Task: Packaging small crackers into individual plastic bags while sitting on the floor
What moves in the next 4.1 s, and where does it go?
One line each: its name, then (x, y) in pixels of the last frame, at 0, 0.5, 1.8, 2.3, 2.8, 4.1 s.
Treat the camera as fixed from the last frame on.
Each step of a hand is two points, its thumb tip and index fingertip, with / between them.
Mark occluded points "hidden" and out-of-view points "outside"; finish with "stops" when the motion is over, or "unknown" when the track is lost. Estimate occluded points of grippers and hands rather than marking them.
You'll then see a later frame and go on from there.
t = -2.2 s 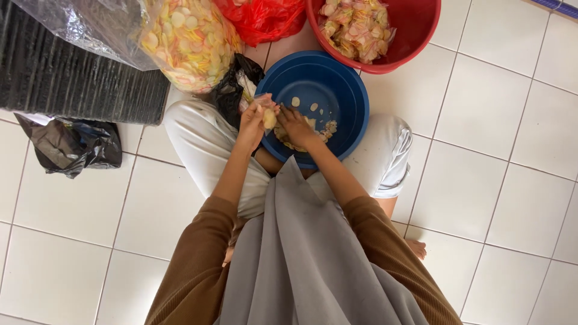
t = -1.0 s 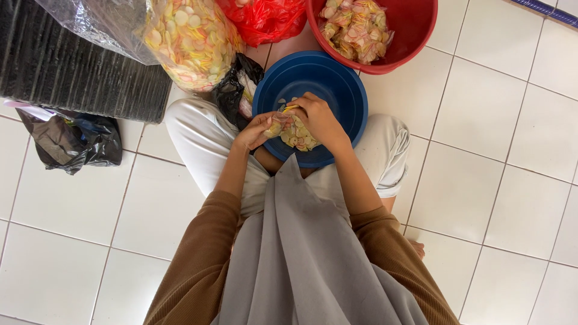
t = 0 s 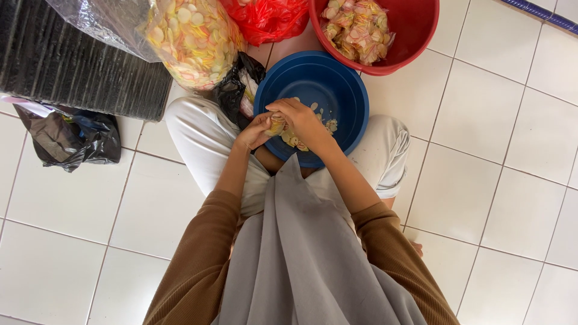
small clear zip bag for crackers: (275, 125) (274, 125) (308, 130) (301, 130) (284, 124) (269, 117)
left hand: (272, 117)/(286, 113) (268, 114)/(284, 112) (309, 139)/(307, 106) (304, 136)/(306, 116) (297, 130)/(292, 119) (276, 121)/(275, 113)
right hand: (279, 109)/(269, 104) (274, 114)/(266, 106) (319, 127)/(324, 121) (315, 132)/(317, 127) (315, 125)/(307, 118) (304, 134)/(301, 116)

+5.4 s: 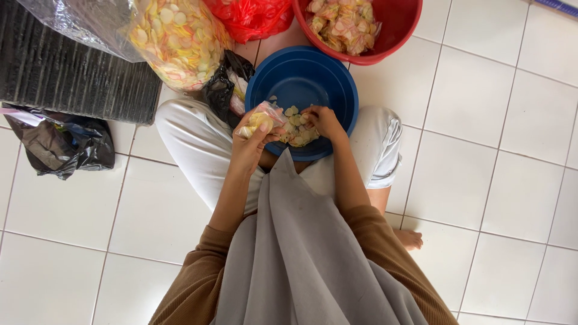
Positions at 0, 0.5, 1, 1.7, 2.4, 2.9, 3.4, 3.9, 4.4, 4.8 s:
small clear zip bag for crackers: (262, 119) (274, 125) (284, 128) (287, 128) (290, 127) (294, 135) (288, 127) (295, 130) stops
pinch of yellow crackers: (310, 117) (319, 110) (307, 110) hidden hidden hidden hidden hidden hidden hidden
left hand: (265, 125)/(264, 105) (253, 121)/(272, 113) (267, 125)/(284, 118) (270, 127)/(284, 111) (283, 129)/(289, 115) (287, 127)/(294, 121) (279, 111)/(287, 111) (284, 119)/(288, 116) (295, 127)/(296, 112) (298, 136)/(295, 116)
right hand: (304, 117)/(299, 113) (324, 102)/(313, 105) (313, 105)/(305, 101) (297, 115)/(295, 113) (301, 115)/(295, 108) (298, 124)/(293, 124) (305, 115)/(305, 108) (305, 116)/(302, 122) (301, 117)/(302, 124) (304, 113)/(304, 120)

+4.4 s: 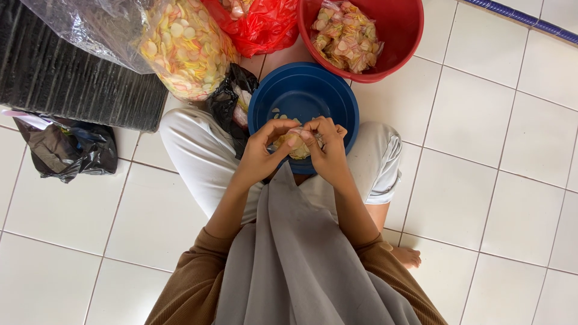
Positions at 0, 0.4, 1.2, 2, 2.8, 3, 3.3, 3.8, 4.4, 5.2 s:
bunch of empty zip bags: hidden hidden hidden hidden hidden hidden hidden (236, 76) (285, 90) (315, 94)
left hand: (295, 139)/(297, 125) (298, 149)/(295, 128) (300, 136)/(292, 115) (271, 72)/(275, 63) (217, 112)/(211, 95) (220, 112)/(213, 90) (221, 112)/(214, 89) (230, 112)/(226, 94) (264, 86)/(258, 75) (282, 102)/(281, 101)
right hand: (301, 130)/(302, 136) (304, 126)/(305, 133) (315, 119)/(315, 125) (349, 87)/(352, 83) (235, 84)/(240, 90) (238, 82)/(238, 85) (251, 85)/(247, 82) (240, 71)/(245, 68) (295, 84)/(300, 83) (309, 101)/(306, 101)

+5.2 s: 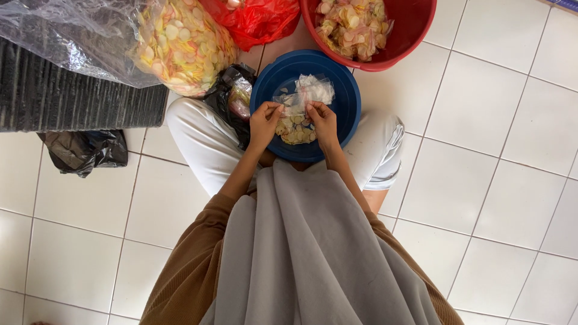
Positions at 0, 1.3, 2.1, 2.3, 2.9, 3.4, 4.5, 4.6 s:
small clear zip bag for crackers: (294, 106) (284, 120) (272, 116) (283, 116) (290, 123) (282, 122) (275, 120) (279, 117)
left hand: (282, 107)/(281, 105) (289, 124)/(286, 111) (273, 118)/(278, 103) (273, 117)/(296, 100) (285, 111)/(312, 107) (274, 118)/(294, 107) (264, 112)/(282, 103) (271, 111)/(289, 102)
right hand: (308, 105)/(305, 104) (293, 114)/(294, 111) (300, 117)/(303, 112) (308, 101)/(314, 93) (303, 106)/(290, 104) (320, 88)/(318, 81) (295, 102)/(292, 97) (300, 96)/(300, 88)

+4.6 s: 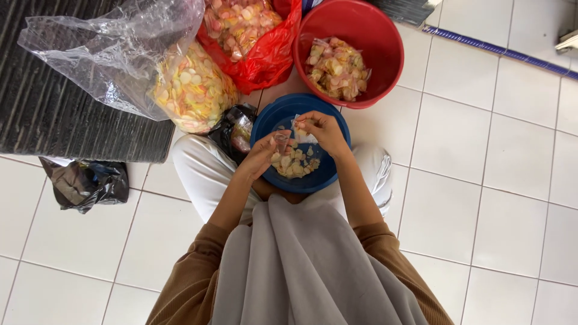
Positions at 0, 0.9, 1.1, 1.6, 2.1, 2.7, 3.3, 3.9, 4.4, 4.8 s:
small clear zip bag for crackers: (280, 144) (293, 145) (293, 143) (292, 145) (246, 149) (251, 148) (262, 148) (284, 151) (285, 149) (286, 146)
left hand: (273, 138)/(288, 131) (288, 136)/(304, 125) (290, 135)/(306, 128) (293, 141)/(297, 136) (256, 145)/(257, 130) (251, 138)/(262, 130) (250, 134)/(268, 136) (274, 138)/(290, 137) (275, 135)/(297, 139) (273, 126)/(300, 135)
right hand: (298, 125)/(297, 118) (300, 131)/(294, 129) (305, 129)/(297, 126) (316, 117)/(309, 109) (291, 140)/(293, 128) (276, 162)/(276, 149) (288, 148)/(287, 141) (289, 137)/(281, 129) (293, 134)/(286, 135) (290, 144)/(293, 136)

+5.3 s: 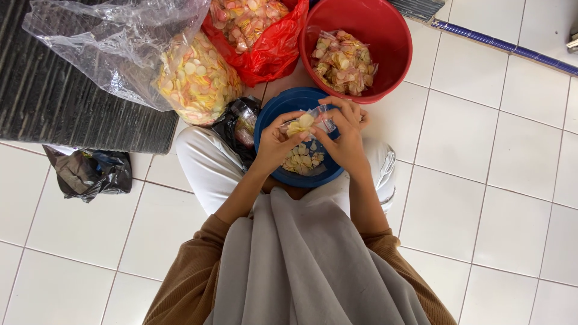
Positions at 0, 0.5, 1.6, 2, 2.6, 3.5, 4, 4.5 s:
small clear zip bag for crackers: (305, 124) (303, 127) (290, 151) (286, 147) (272, 142) (283, 149) stops
left hand: (306, 134)/(303, 112) (301, 131)/(309, 113) (293, 147)/(302, 146) (289, 147)/(303, 143) (268, 137)/(285, 144) (280, 138)/(298, 131) (274, 136)/(295, 139) (291, 142)/(299, 153)
right hand: (311, 125)/(317, 121) (310, 128)/(304, 127) (297, 144)/(309, 157) (299, 141)/(291, 142) (281, 159)/(283, 155) (307, 130)/(302, 125) (294, 134)/(286, 127) (307, 119)/(299, 111)

